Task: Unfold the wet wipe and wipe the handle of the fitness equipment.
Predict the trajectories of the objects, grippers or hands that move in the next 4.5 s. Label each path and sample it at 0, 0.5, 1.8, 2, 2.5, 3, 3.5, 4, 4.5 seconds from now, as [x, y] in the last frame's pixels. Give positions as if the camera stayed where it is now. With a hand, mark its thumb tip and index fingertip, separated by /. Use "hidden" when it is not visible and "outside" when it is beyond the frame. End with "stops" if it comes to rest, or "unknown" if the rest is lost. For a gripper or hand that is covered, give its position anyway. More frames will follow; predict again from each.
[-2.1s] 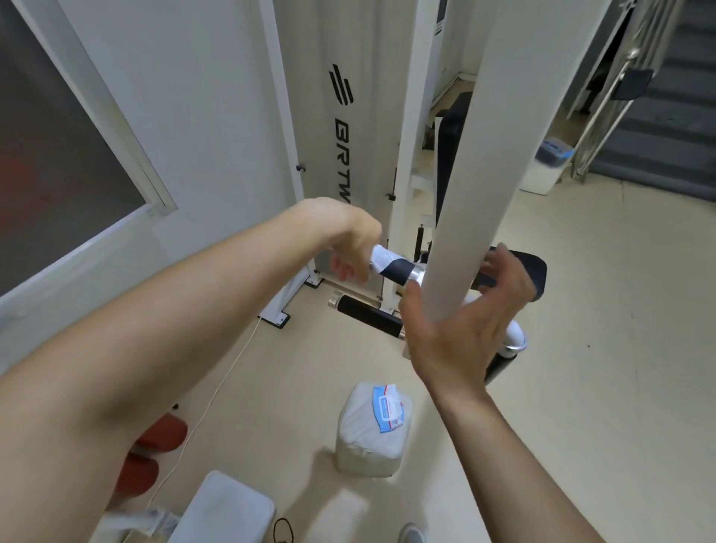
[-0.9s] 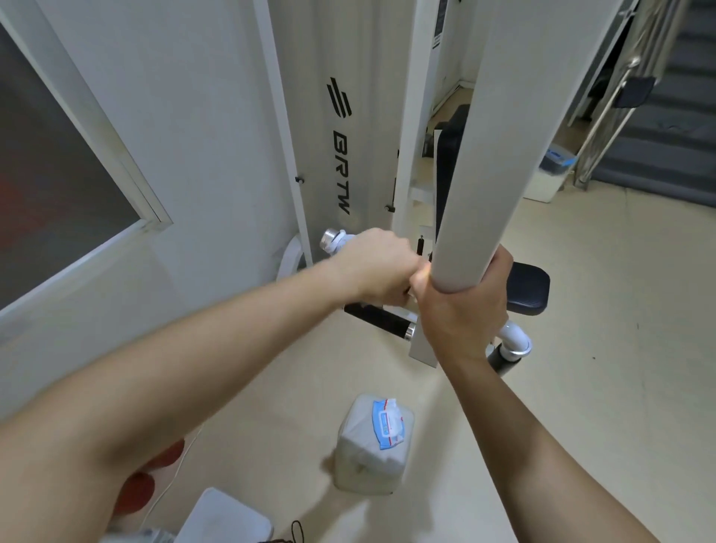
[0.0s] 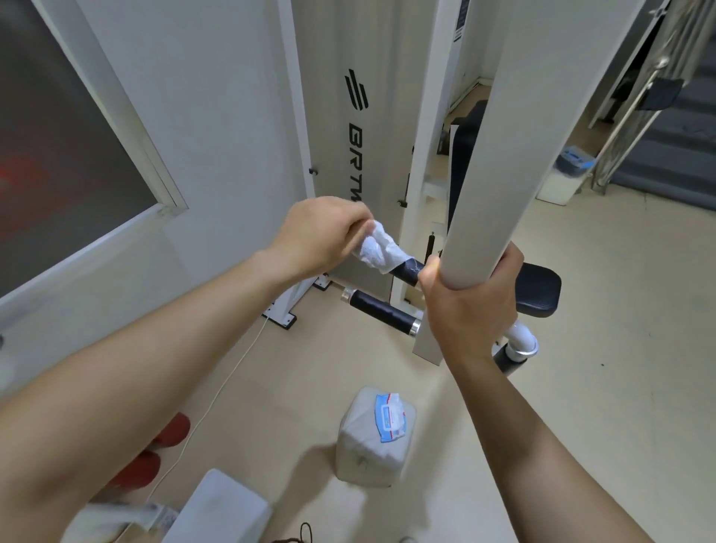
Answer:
white wet wipe: [380, 249] [355, 231] [399, 245] [380, 226] [377, 224] [416, 253] [379, 252] [361, 253] [359, 225]
left hand: [369, 215]/[364, 224] [314, 174]/[326, 198] [383, 244]/[386, 250] [361, 236]/[378, 245] [362, 224]/[367, 222] [398, 255]/[411, 248] [378, 254]/[378, 242] [354, 247]/[353, 246] [354, 254]/[346, 237]

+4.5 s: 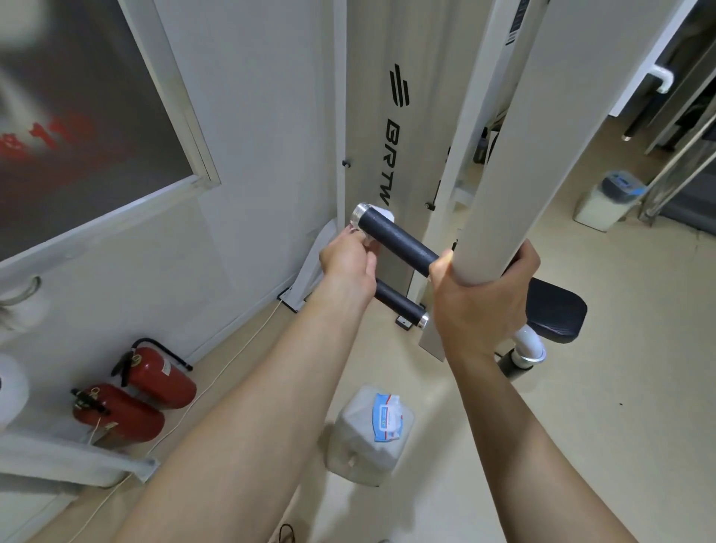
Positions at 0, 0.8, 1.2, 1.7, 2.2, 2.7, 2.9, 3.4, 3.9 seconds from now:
white wet wipe: [378, 217] [419, 283] [430, 292] [552, 333] [482, 252] [343, 219] [351, 222] [379, 255] [343, 250]
left hand: [368, 245]/[364, 227] [420, 287]/[428, 275] [408, 284]/[408, 286] [544, 349]/[560, 351] [512, 224]/[570, 196] [460, 267]/[492, 254] [461, 265]/[491, 249] [459, 269]/[465, 268] [442, 285]/[452, 280]
right hand: [450, 254]/[504, 240] [450, 252]/[505, 238] [475, 305]/[517, 264] [538, 325]/[528, 315] [466, 271]/[473, 267] [350, 210]/[336, 212] [359, 229]/[356, 232] [378, 261]/[386, 261] [342, 259]/[350, 258]

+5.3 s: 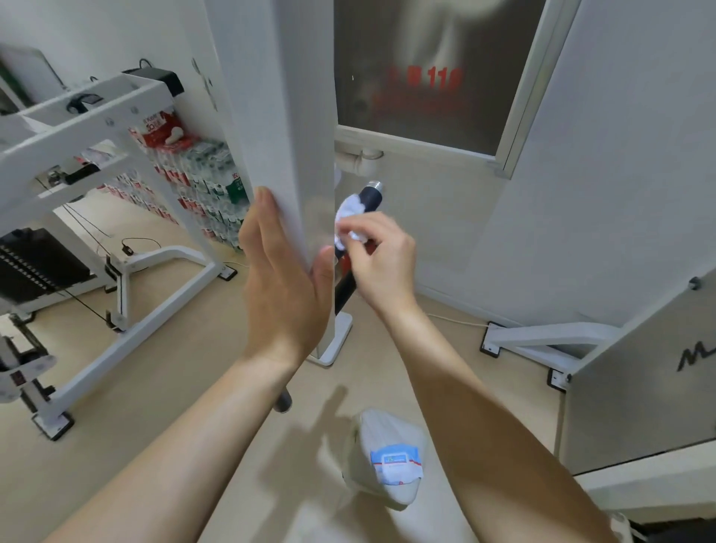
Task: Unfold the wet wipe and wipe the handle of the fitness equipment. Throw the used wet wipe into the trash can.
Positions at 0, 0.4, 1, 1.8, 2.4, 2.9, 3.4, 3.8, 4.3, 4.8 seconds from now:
white wet wipe: [350, 213] [375, 183] [414, 297] outside hidden hidden hidden hidden hidden hidden
left hand: [325, 240]/[268, 191] [328, 243]/[271, 191] [334, 258]/[282, 209] outside unknown
right hand: [353, 239]/[341, 230] [391, 188]/[380, 180] [421, 309]/[420, 305] outside unknown

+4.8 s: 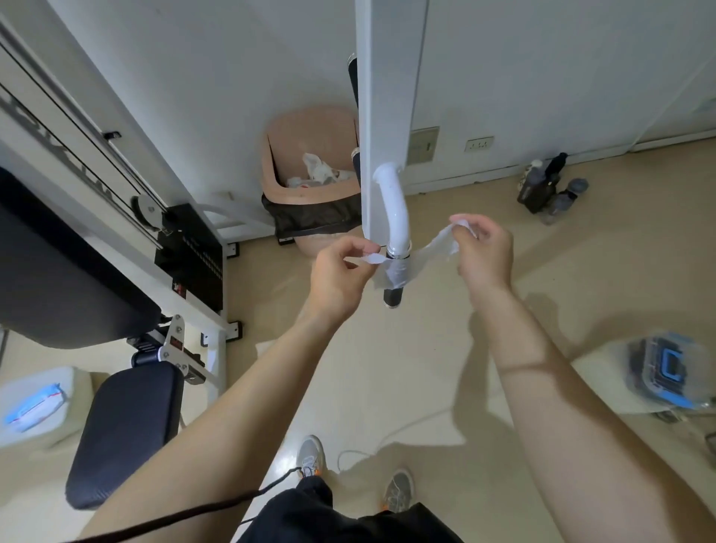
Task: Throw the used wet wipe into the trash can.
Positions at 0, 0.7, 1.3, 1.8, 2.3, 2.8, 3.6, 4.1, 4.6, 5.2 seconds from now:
white wet wipe: [409, 262] [388, 267] [396, 278] [389, 260] [385, 283] [381, 304] [351, 319] [331, 329] [280, 257] [291, 182]
left hand: [379, 257]/[376, 255] [382, 251]/[361, 225] [393, 289]/[393, 286] [390, 225]/[376, 225] [396, 224]/[375, 233] [407, 227]/[383, 233] [419, 228]/[396, 233] [324, 284]/[317, 287] [271, 243]/[266, 243] [277, 162]/[280, 167]
right hand: [459, 230]/[449, 222] [410, 233]/[378, 231] [414, 252]/[378, 247] [351, 253]/[359, 246] [353, 270]/[357, 272] [360, 282]/[374, 286] [377, 282]/[389, 292] [327, 286]/[310, 298] [294, 199]/[268, 225] [304, 192]/[306, 187]

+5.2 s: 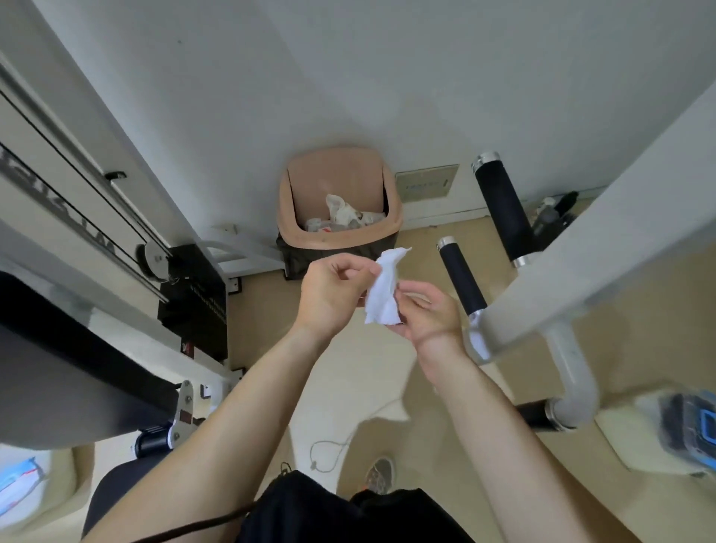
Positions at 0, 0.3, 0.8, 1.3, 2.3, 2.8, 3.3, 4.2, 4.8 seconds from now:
white wet wipe: [384, 289] [390, 266] [395, 248] [434, 246] [452, 257] [448, 245] [453, 261] [476, 316] [487, 320]
left hand: [372, 269]/[377, 276] [386, 246]/[385, 251] [382, 232]/[408, 240] [410, 262]/[400, 264] [444, 254]/[440, 266] [439, 218]/[477, 247] [440, 232]/[432, 216] [474, 304]/[470, 293] [486, 306]/[489, 295]
right hand: [395, 297]/[395, 289] [386, 258]/[380, 269] [414, 238]/[401, 237] [465, 237]/[447, 222] [479, 257]/[490, 256] [478, 249]/[459, 246] [417, 304]/[435, 284] [529, 249]/[627, 270] [542, 257]/[632, 284]

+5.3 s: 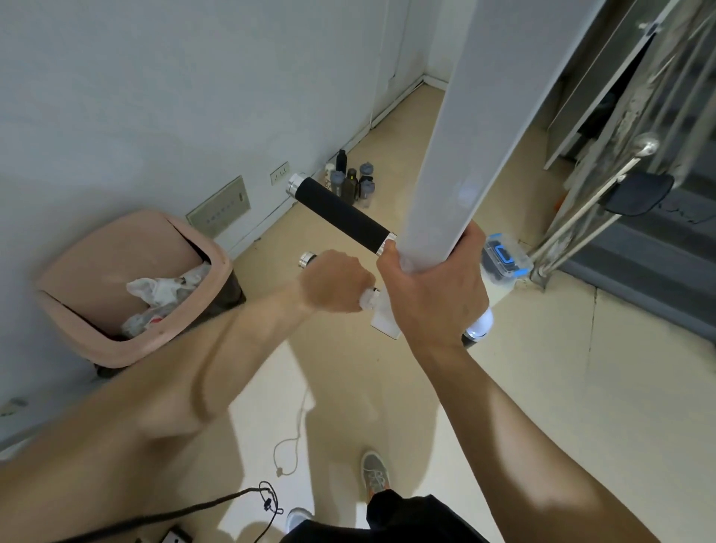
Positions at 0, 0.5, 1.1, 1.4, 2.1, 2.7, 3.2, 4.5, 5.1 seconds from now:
white wet wipe: [367, 299] [374, 303] [364, 290] [372, 286] [362, 295] [354, 281] [313, 226] [312, 155] [326, 180]
left hand: [357, 292]/[350, 288] [369, 292]/[361, 278] [350, 291]/[345, 282] [367, 277]/[356, 270] [355, 290]/[353, 288] [354, 274]/[351, 274] [292, 201]/[294, 208] [275, 124]/[248, 103] [284, 171]/[288, 172]
right hand: [388, 241]/[450, 222] [388, 241]/[451, 220] [391, 237]/[454, 216] [393, 231]/[459, 210] [386, 242]/[448, 222] [391, 237]/[450, 220] [417, 240]/[460, 210] [328, 132]/[308, 137] [331, 154]/[324, 166]

